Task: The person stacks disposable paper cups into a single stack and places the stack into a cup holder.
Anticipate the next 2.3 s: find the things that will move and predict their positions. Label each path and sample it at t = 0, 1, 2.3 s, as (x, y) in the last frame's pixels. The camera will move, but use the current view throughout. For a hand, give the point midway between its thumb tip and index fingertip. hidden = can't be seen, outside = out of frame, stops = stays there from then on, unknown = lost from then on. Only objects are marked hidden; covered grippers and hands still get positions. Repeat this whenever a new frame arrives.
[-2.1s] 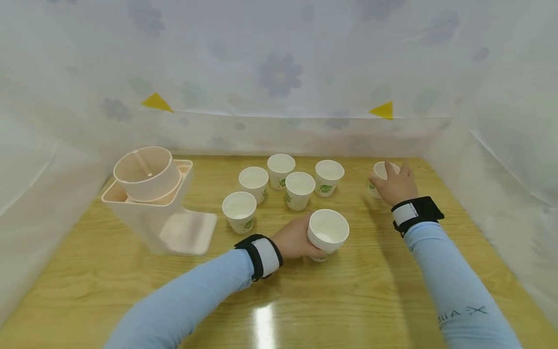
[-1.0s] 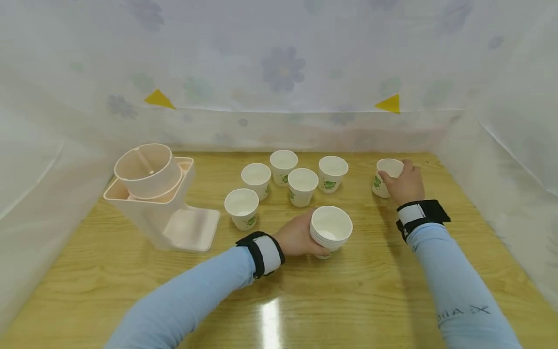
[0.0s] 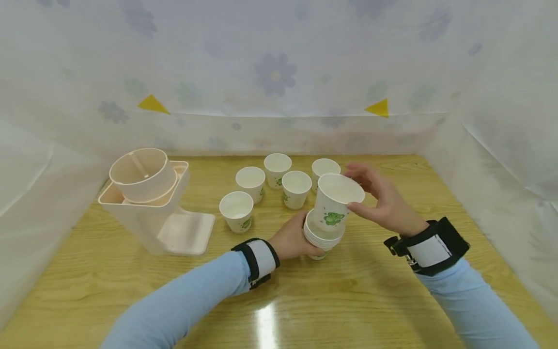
white paper cup with green logo: (336, 202) (327, 215) (325, 224)
right hand: (349, 187) (335, 206) (332, 223)

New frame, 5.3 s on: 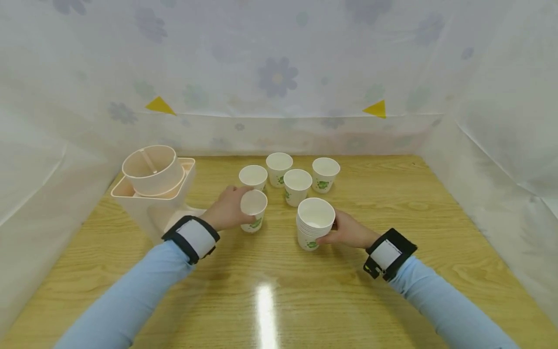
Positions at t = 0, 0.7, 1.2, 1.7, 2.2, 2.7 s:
stack of white paper cups: (314, 226) (314, 226) (312, 232) (311, 235) stops
white paper cup with green logo: (253, 209) (290, 178) (315, 194) (318, 203) (321, 208) (320, 210)
left hand: (257, 203) (291, 173) (316, 188) (320, 199) (322, 204) (323, 206)

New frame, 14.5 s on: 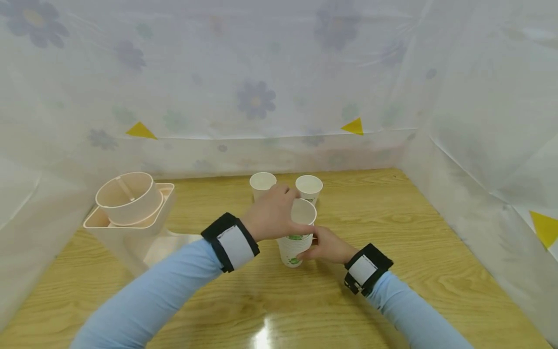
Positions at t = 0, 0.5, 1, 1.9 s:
stack of white paper cups: (294, 251) (294, 252) (294, 251) (294, 239)
left hand: (309, 215) (309, 223) (309, 229) (276, 176)

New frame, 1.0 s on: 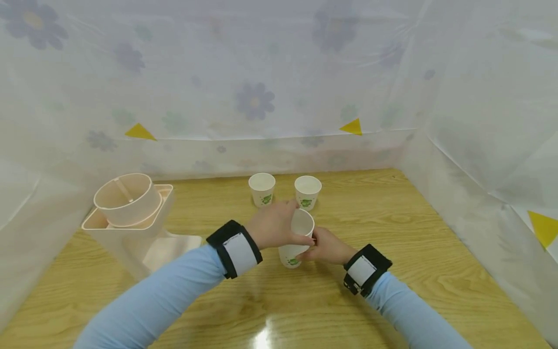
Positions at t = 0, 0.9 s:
stack of white paper cups: (293, 252) (293, 240)
left hand: (308, 230) (275, 177)

